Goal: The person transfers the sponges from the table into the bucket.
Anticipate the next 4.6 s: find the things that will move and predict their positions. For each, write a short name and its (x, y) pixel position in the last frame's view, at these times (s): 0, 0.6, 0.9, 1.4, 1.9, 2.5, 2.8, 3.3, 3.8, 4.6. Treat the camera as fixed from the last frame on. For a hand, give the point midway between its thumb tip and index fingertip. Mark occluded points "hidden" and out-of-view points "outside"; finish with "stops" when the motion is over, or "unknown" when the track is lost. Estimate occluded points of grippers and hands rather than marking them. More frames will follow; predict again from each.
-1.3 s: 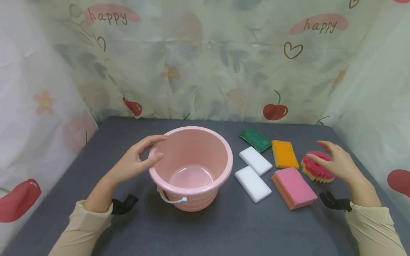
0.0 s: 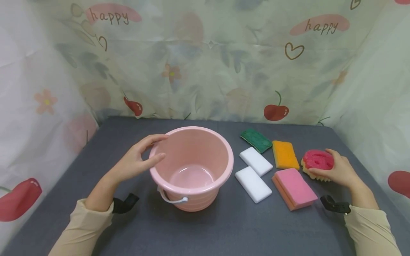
round pink and yellow smiley sponge: (318, 164) (316, 156) (314, 151) (312, 146) (307, 142) (300, 137) (291, 135) (275, 134) (263, 132) (242, 132)
right hand: (314, 158) (313, 151) (311, 148) (308, 142) (302, 139) (296, 135) (287, 134) (271, 135) (259, 135) (240, 135)

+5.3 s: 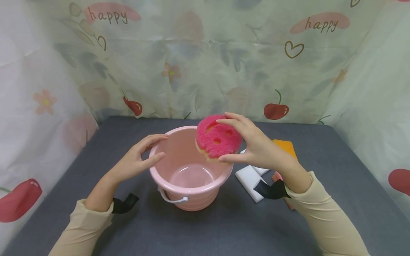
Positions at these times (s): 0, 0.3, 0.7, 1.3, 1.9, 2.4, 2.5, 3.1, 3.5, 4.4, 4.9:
round pink and yellow smiley sponge: (218, 137) (212, 141) (208, 147) (201, 154) (198, 156) (197, 177) stops
right hand: (219, 141) (213, 144) (207, 150) (201, 156) (199, 159) (199, 158) (200, 157) (219, 151) (235, 147) (261, 152) (271, 158)

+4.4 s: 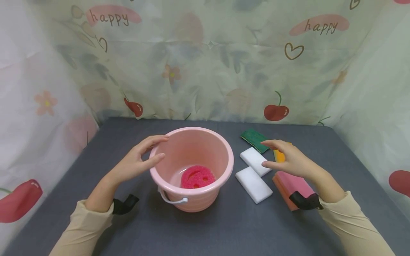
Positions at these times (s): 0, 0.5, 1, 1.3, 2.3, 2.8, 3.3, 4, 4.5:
rectangular pink and orange sponge: (293, 189) (293, 189) (293, 189) (293, 189) (292, 186) (288, 176) (283, 167) (276, 155) (272, 150)
right hand: (261, 153) (271, 159) (278, 165) (279, 169) (279, 173) (279, 165) (275, 158) (274, 150) (270, 147)

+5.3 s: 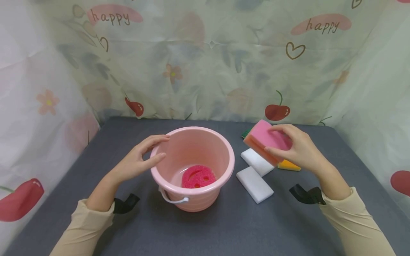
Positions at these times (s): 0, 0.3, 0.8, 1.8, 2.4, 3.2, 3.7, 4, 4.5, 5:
rectangular pink and orange sponge: (268, 142) (266, 137) (259, 132) (241, 129) (226, 132) (208, 139) (202, 148) (201, 151) (201, 153) (196, 167)
right hand: (266, 140) (264, 136) (259, 131) (242, 130) (227, 134) (210, 141) (203, 147) (200, 150) (199, 150) (197, 149)

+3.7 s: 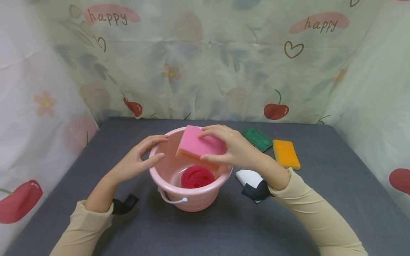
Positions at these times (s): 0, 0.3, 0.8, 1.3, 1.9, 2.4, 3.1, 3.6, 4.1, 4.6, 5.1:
rectangular pink and orange sponge: (201, 148) (200, 151) (200, 153) (195, 167) stops
right hand: (202, 147) (199, 150) (198, 150) (196, 149) (207, 144) (231, 139) (255, 137) (266, 139) (273, 145) (278, 149) (280, 154)

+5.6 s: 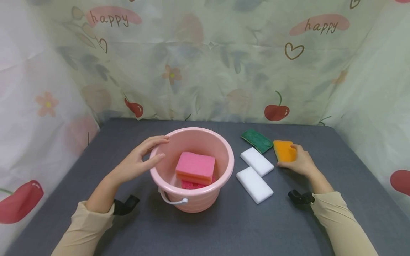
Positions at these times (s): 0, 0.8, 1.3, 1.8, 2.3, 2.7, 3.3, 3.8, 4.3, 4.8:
yellow-orange rectangular sponge: (286, 152) (288, 145) (287, 143) (284, 140) (280, 136) (277, 132) (272, 129) (268, 128) (262, 126) (257, 126)
right hand: (282, 153) (286, 147) (286, 144) (284, 141) (282, 138) (279, 136) (276, 133) (273, 132) (269, 131) (265, 131)

